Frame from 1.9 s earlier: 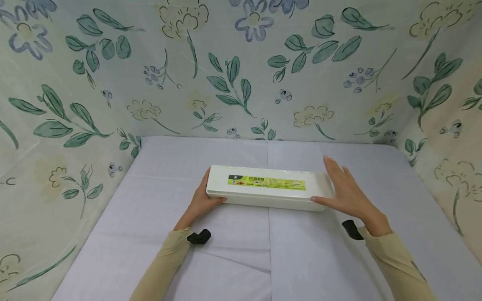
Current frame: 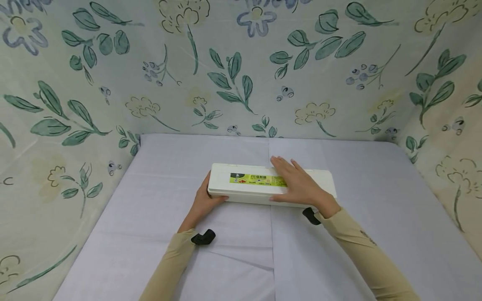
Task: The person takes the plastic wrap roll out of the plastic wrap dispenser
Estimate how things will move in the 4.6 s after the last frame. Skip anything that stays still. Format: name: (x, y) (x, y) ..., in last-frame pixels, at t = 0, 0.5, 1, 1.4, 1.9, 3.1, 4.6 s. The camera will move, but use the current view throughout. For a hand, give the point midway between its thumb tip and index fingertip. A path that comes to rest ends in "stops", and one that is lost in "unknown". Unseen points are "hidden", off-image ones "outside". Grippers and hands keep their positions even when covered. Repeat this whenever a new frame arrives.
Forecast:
white dispenser lid with yellow-green label: (271, 180) (271, 180) (271, 180) (272, 180) (272, 180) (281, 180) (304, 182)

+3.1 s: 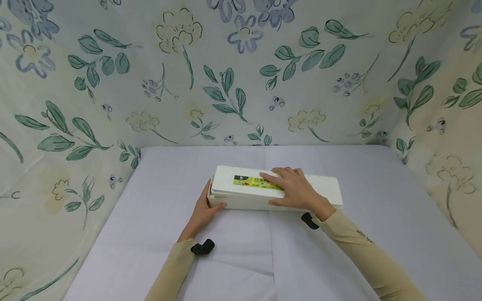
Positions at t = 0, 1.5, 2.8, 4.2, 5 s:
white dispenser lid with yellow-green label: (276, 184) (298, 186) (312, 186) (329, 183) (341, 177)
right hand: (269, 188) (290, 189) (303, 187) (320, 180) (334, 173)

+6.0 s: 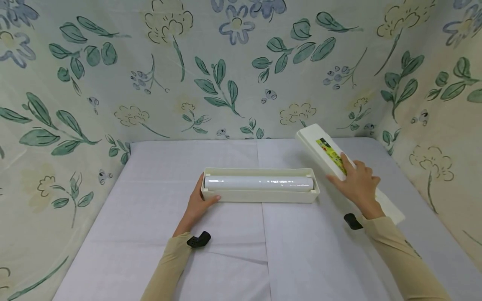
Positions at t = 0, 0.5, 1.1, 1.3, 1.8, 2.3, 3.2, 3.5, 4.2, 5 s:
white dispenser lid with yellow-green label: (346, 168) (353, 171) (359, 174) (361, 176) (367, 182) (369, 184) (380, 191) (381, 193) (380, 196) (379, 197)
right hand: (340, 164) (348, 166) (353, 168) (355, 169) (361, 172) (366, 175) (377, 181) stops

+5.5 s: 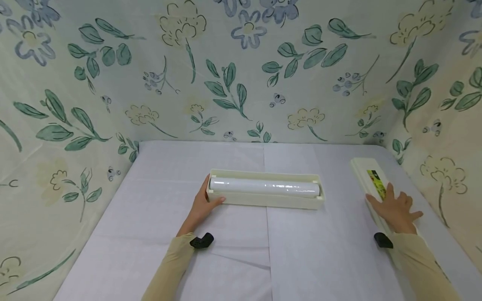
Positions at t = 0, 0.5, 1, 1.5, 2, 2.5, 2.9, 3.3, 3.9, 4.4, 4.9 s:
right hand: (387, 190) (385, 184) (379, 179) (370, 176) (363, 174) (359, 173) (354, 171) (350, 170) (341, 169) (331, 169) (323, 169)

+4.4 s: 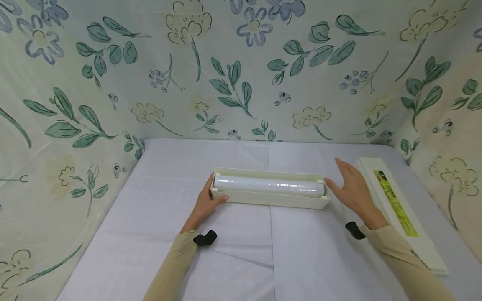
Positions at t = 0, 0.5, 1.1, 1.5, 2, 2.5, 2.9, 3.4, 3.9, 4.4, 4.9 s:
right hand: (337, 168) (328, 169) (318, 170) (312, 171) (305, 173) (300, 177) (296, 180) (291, 182) (287, 184) stops

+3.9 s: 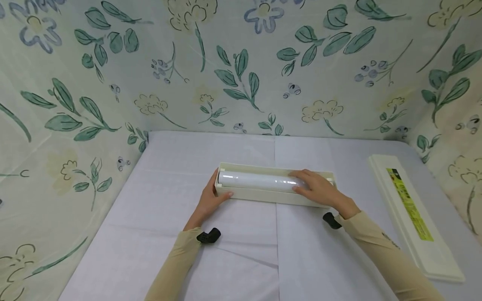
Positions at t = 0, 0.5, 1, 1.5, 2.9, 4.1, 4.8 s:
plastic wrap roll: (274, 182) (274, 182) (274, 183) (275, 183) (276, 178) (288, 176) (297, 175)
right hand: (295, 182) (292, 183) (293, 183) (294, 183) (298, 180) (310, 180) (319, 180)

